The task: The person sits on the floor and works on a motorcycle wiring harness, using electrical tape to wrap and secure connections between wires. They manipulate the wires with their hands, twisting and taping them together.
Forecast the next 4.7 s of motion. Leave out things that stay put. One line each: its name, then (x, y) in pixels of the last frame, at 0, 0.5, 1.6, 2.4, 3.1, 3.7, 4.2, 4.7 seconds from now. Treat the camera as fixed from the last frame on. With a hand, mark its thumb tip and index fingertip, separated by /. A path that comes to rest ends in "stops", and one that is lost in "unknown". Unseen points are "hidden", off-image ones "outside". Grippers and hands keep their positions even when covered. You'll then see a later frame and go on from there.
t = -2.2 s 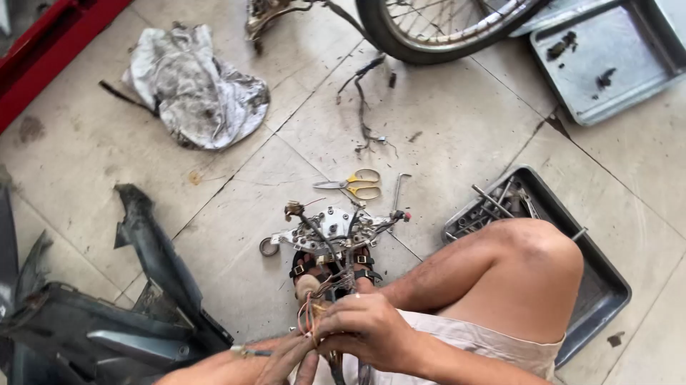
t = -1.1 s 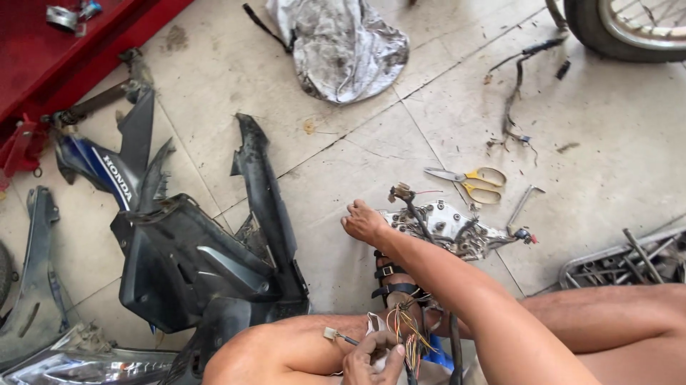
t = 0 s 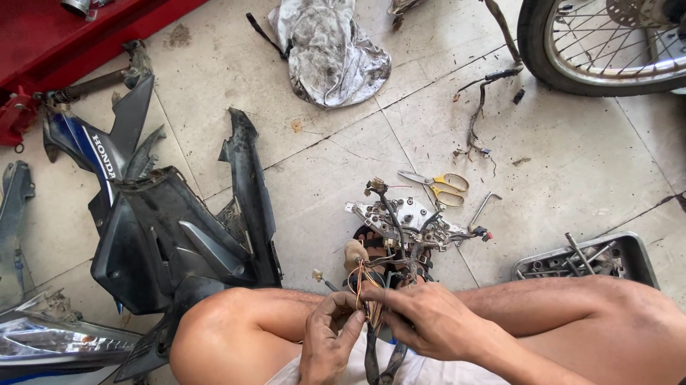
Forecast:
motorcycle wiring harness: (370, 284) (369, 288) (386, 295) (385, 287) (381, 280) (387, 293) (397, 281) (386, 289)
roll of black electrical tape: (417, 271) (406, 302) (413, 324) (415, 312) hidden hidden hidden (421, 327)
left hand: (361, 318)/(363, 310) (368, 319)/(373, 304) (375, 309)/(367, 291) (384, 336)/(376, 300) (376, 321)/(374, 314) (385, 325)/(380, 318) (376, 312)/(376, 301) (380, 313)/(385, 311)
right hand: (390, 318)/(364, 293) (375, 316)/(372, 307) (388, 334)/(391, 333) (389, 316)/(385, 306) (385, 314)/(366, 285) (383, 328)/(371, 311) (391, 314)/(386, 298) (424, 334)/(408, 286)

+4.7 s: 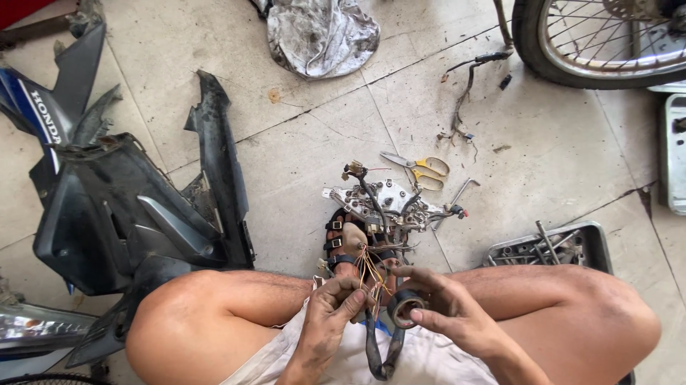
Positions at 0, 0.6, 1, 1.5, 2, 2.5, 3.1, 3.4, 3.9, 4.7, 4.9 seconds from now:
motorcycle wiring harness: (371, 272) (376, 270) (374, 271) (378, 270) (377, 265) (376, 270) (376, 269) (376, 271) (385, 272) (387, 275) (386, 278)
roll of black electrical tape: (406, 310) (405, 296) (401, 299) (405, 306) (410, 290) (399, 297) (398, 300) (397, 305) (386, 310) (369, 315) (371, 316)
left hand: (364, 295)/(369, 294) (384, 314)/(379, 297) (387, 310)/(380, 297) (379, 310)/(382, 293) (375, 306)/(381, 287) (376, 305)/(380, 282) (378, 303)/(382, 285) (376, 303)/(377, 286) (393, 327)/(394, 290) (391, 333)/(386, 307) (392, 333)/(379, 274)
right hand: (410, 316)/(394, 269) (408, 312)/(402, 292) (402, 314)/(398, 300) (410, 324)/(406, 302) (414, 306)/(408, 284) (403, 316)/(398, 298) (402, 317)/(398, 297) (396, 328)/(395, 302) (402, 341)/(389, 294) (395, 306)/(387, 300) (398, 312)/(391, 307)

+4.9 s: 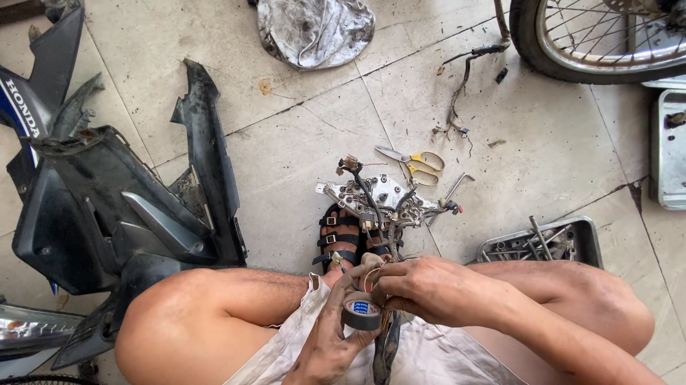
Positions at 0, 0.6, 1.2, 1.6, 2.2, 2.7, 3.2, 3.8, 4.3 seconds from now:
motorcycle wiring harness: (377, 274) (380, 268) (380, 264) (380, 270) (379, 271) (364, 269) (363, 259) (360, 272) (365, 266)
roll of black electrical tape: (362, 312) (358, 289) (351, 270) (356, 266) (351, 257) (337, 255) (335, 254) (342, 255) (344, 260)
left hand: (384, 329)/(370, 269) (368, 309)/(323, 257) (369, 296)/(360, 299) (364, 295)/(326, 276) (354, 291)/(348, 277) (336, 278)/(332, 276) (332, 278)/(328, 277) (337, 276)/(337, 279) (336, 281)/(326, 277)
right hand: (390, 308)/(383, 303) (380, 306)/(370, 296) (374, 288)/(372, 271) (373, 293)/(362, 276) (374, 287)/(364, 264) (374, 303)/(360, 288) (377, 298)/(345, 273) (371, 298)/(357, 265) (351, 281)/(361, 267)

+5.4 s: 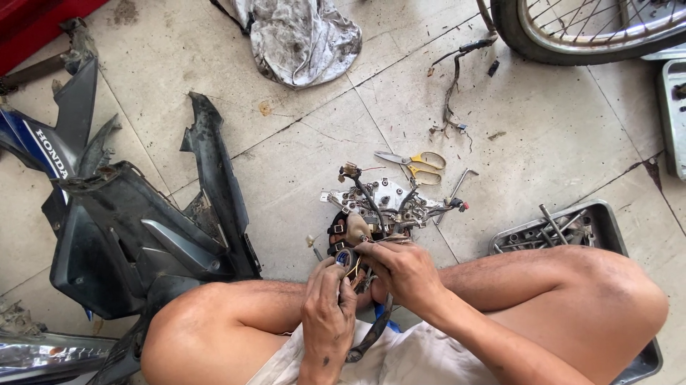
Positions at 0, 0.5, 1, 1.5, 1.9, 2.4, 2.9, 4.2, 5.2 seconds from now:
motorcycle wiring harness: (364, 267) (365, 271) (363, 268) (367, 259) (375, 272) (382, 275) (370, 271) (386, 267) (395, 269)
roll of black electrical tape: (345, 260) (348, 269) (367, 283) (370, 281) (392, 294) (397, 299) (378, 296) (365, 278) (362, 263)
left hand: (345, 283)/(345, 271) (354, 293)/(352, 270) (358, 300)/(359, 290) (357, 290)/(358, 284) (375, 300)/(378, 291) (389, 302)/(392, 295) (398, 330)/(401, 301) (373, 304)/(367, 271) (375, 289)/(354, 257)
right hand: (365, 258)/(358, 247) (366, 256)/(359, 245) (371, 265)/(360, 255) (391, 285)/(369, 273) (396, 306)/(396, 287) (399, 315)/(394, 284) (391, 316)/(382, 268) (408, 284)/(399, 286) (408, 285)/(399, 274)

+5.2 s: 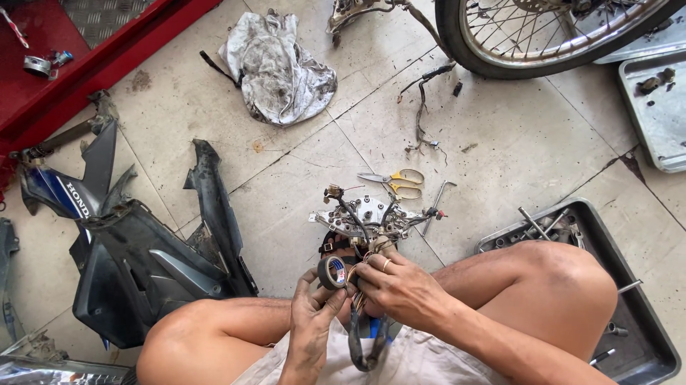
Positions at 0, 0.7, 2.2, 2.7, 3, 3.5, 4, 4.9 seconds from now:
motorcycle wiring harness: (362, 276) (358, 264) (351, 261) (349, 267) (350, 269) (350, 277) (383, 306) (403, 296)
roll of black electrical tape: (332, 273) (327, 260) (332, 261) (335, 266) (340, 270) (359, 290) (395, 329) (412, 318)
left hand: (343, 296)/(326, 268) (341, 284)/(328, 283) (330, 279)/(325, 271) (328, 282)/(328, 279) (330, 284)/(331, 273) (343, 296)/(347, 296) (384, 342)/(390, 339) (430, 361)/(429, 333)
right hand: (374, 290)/(365, 280) (354, 302)/(348, 266) (353, 271)/(352, 260) (351, 275)/(347, 263) (358, 280)/(349, 260) (363, 310)/(356, 291) (396, 348)/(391, 326) (407, 329)/(412, 290)

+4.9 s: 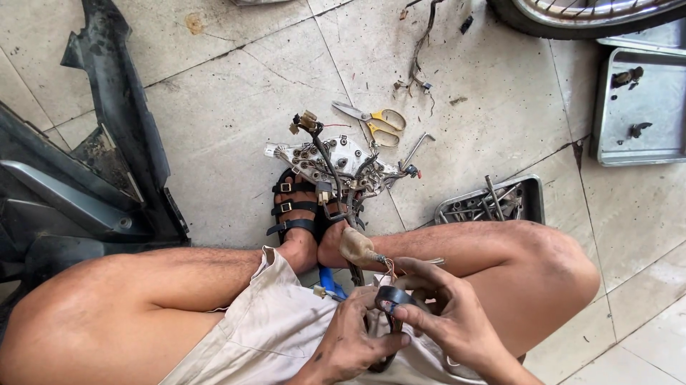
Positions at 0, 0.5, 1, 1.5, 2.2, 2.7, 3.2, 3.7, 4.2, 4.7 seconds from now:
motorcycle wiring harness: (379, 269) (365, 267) (361, 269) (360, 271) (365, 277) (368, 279) (370, 276) (363, 266) (344, 254) (341, 252)
roll of black electrical tape: (394, 301) (365, 295) (356, 302) (348, 307) (342, 298) (370, 286) (360, 282) (338, 259) (323, 249) (314, 249)
left hand: (406, 345)/(403, 311) (375, 316)/(379, 303) (361, 299)/(371, 296) (354, 294)/(366, 298) (348, 289)/(343, 287) (357, 313)/(332, 304) (361, 319)/(344, 311) (342, 295)/(338, 282) (318, 283)/(314, 267) (311, 281)/(307, 269)
right hand: (392, 316)/(394, 265) (387, 334)/(386, 296) (374, 321)/(376, 309) (379, 306)/(360, 289) (370, 326)/(369, 304) (385, 318)/(378, 296) (373, 309)/(369, 276) (356, 296)/(358, 274) (346, 298)/(334, 274) (331, 297)/(334, 277)

